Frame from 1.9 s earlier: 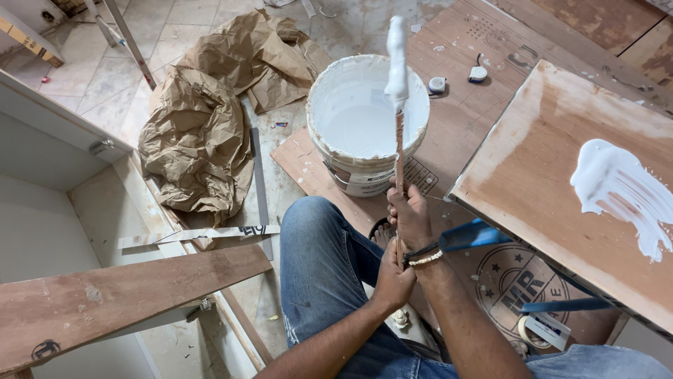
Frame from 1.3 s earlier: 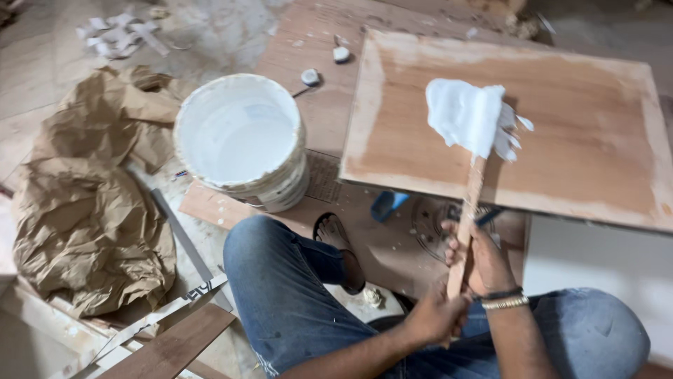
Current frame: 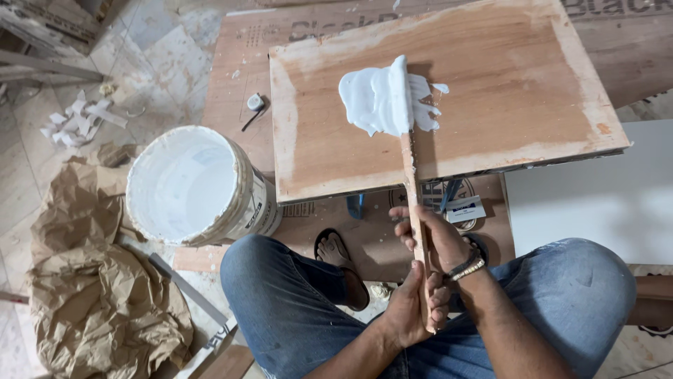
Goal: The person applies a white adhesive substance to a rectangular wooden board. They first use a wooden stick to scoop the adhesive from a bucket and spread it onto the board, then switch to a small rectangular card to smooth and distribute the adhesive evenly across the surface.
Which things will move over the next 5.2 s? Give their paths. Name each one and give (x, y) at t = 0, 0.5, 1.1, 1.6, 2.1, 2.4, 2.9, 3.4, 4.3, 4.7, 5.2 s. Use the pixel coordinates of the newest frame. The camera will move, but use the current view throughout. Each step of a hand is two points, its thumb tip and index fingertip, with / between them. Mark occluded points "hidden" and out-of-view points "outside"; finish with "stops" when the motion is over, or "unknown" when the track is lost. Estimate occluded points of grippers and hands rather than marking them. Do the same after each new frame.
wooden glue stick: (413, 193) (418, 192) (424, 200) (345, 151) (205, 228) (209, 201) (216, 222) (239, 207) (206, 199) (195, 197) (188, 191)
left hand: (413, 260)/(429, 287) (415, 260)/(438, 281) (418, 264)/(435, 284) (367, 254)/(392, 266) (219, 229)/(227, 228) (204, 195)/(207, 194) (244, 235)/(254, 237) (329, 263)/(313, 254) (297, 267)/(276, 257) (285, 273)/(260, 260) (285, 273)/(264, 256)
right hand: (421, 208)/(398, 215) (411, 210)/(405, 217) (421, 210)/(420, 219) (358, 228)/(342, 223) (242, 218)/(242, 239) (267, 216)/(267, 225) (261, 223)/(259, 238) (277, 234)/(275, 237) (235, 224)/(238, 230) (226, 223)/(227, 231) (219, 236)/(218, 225)

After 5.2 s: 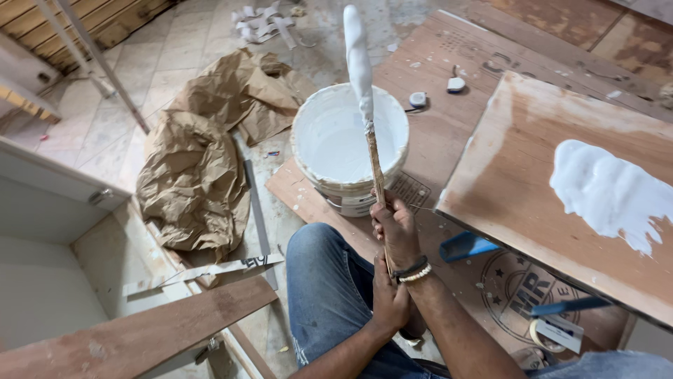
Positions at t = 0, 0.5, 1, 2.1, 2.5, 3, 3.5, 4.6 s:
wooden glue stick: (373, 151) (595, 285) (577, 293) (590, 293) (605, 305) (580, 256) (324, 163) (323, 144)
left hand: (404, 274)/(392, 246) outside (535, 358)/outside (545, 364)/outside (537, 365)/outside (490, 348)/(499, 355) (299, 231)/(312, 235) (410, 206)/(417, 210)
right hand: (375, 205)/(373, 193) (581, 303)/(564, 291) (569, 317)/(560, 315) (587, 325)/(567, 327) (591, 330)/(575, 334) (551, 295)/(533, 287) (454, 239)/(443, 229) outside

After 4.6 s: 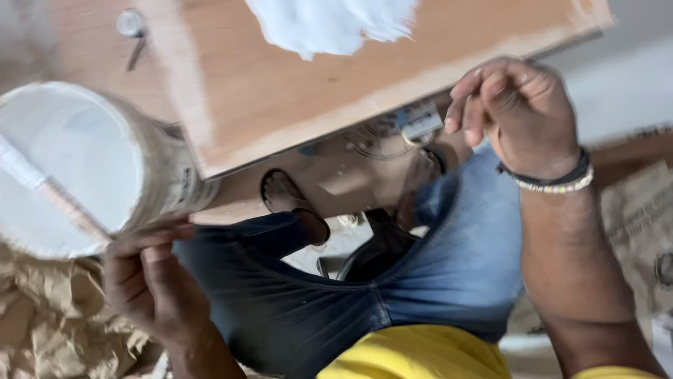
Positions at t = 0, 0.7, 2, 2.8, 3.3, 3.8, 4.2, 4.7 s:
wooden glue stick: (68, 207) (119, 206) stops
white spreader card with blue logo: (419, 118) hidden (595, 168) (417, 173) (404, 177) stops
left hand: (161, 244)/(175, 238) (379, 228)/(366, 217) (390, 250)/(378, 225) (295, 144)/(303, 132) (330, 170)/(342, 148) (321, 159)/(336, 132) (345, 177)/(354, 154) (335, 165)/(346, 138)
right hand: (499, 87)/(469, 99) (424, 174)/(433, 170) (607, 192)/(608, 176) (437, 172)/(429, 153) (420, 175)/(416, 163) stops

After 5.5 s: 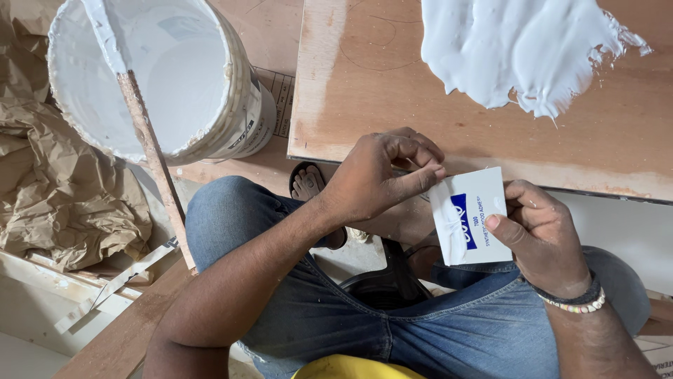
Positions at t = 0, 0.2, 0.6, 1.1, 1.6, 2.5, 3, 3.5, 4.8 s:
white spreader card with blue logo: (471, 217) (483, 211) (603, 149) (584, 151) (498, 58) (275, 59) outside outside (316, 111)
left hand: (440, 177)/(433, 177) (419, 160)/(414, 163) (422, 256)/(425, 249) (425, 267)/(406, 261) outside/(282, 23) outside outside outside outside/(237, 20)
right hand: (491, 218)/(485, 201) (510, 206)/(498, 190) (656, 158)/(596, 166) (611, 161)/(588, 143) (502, 81)/(511, 69) (306, 97)/(306, 52) (335, 12)/outside (436, 36)/(448, 1) (326, 150)/(326, 107)

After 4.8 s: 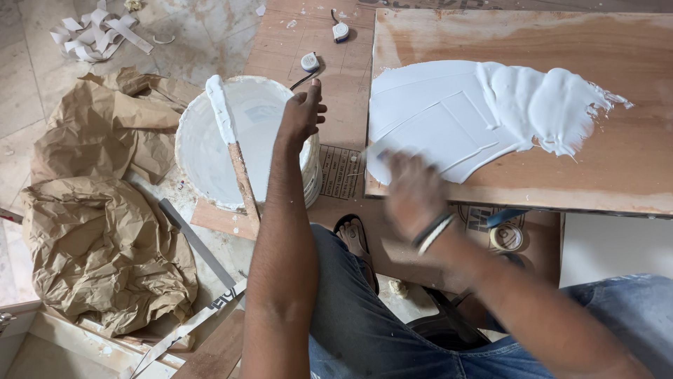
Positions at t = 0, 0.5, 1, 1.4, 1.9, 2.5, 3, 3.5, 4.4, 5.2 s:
white spreader card with blue logo: (389, 159) (374, 141) (431, 134) (422, 135) (429, 123) (460, 126) (467, 142) (482, 148) (500, 205) (577, 150)
rectangular wooden board: (542, 114) (542, 114) (542, 114) (542, 114) (542, 114) (540, 112) (535, 108) (541, 106) (564, 106) (541, 114)
left hand: (316, 82)/(317, 100) (313, 83)/(312, 100) (353, 89)/(354, 122) (340, 86)/(337, 114) (356, 92)/(359, 121) (369, 84)/(368, 114) (356, 71)/(356, 100) (352, 76)/(353, 107) (386, 98)/(383, 129) (388, 137)/(404, 152)
right hand: (398, 188)/(396, 156) (396, 165)/(390, 140) (447, 161)/(437, 134) (438, 164)/(433, 141) (451, 146)/(443, 122) (485, 144)/(467, 129) (495, 160)/(479, 146) (509, 169)/(496, 152) (529, 207)/(513, 187) (602, 181)/(589, 156)

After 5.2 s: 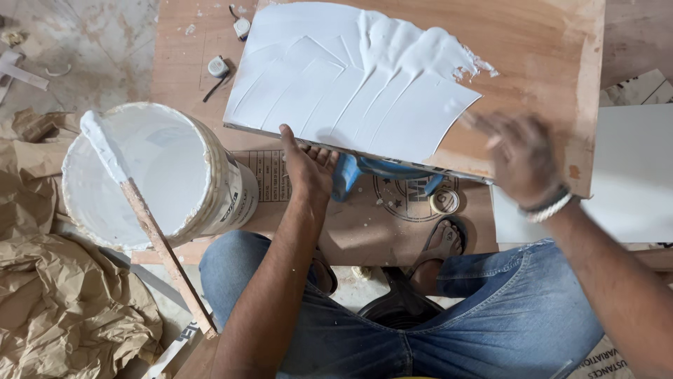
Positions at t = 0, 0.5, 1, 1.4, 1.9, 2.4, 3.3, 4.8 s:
white spreader card with blue logo: (463, 114) (421, 101) (389, 62) (416, 82) (449, 123) (598, 104) (475, 138) (374, 107)
rectangular wooden board: (426, 82) (418, 78) (415, 73) (420, 77) (415, 83) (402, 80) (411, 85) (411, 84)
left hand: (284, 134)/(310, 145) (302, 134)/(332, 141) (291, 124)/(318, 130) (297, 123)/(314, 126) (292, 119)/(310, 127) (283, 114)/(309, 120) (242, 64)/(261, 72) (253, 58)/(283, 77)
right hand: (491, 140)/(473, 118) (444, 117)/(422, 98) (410, 83)/(398, 69) (445, 104)/(426, 89) (468, 137)/(453, 111) (614, 108)/(601, 105) (491, 150)/(488, 132) (396, 111)/(379, 103)

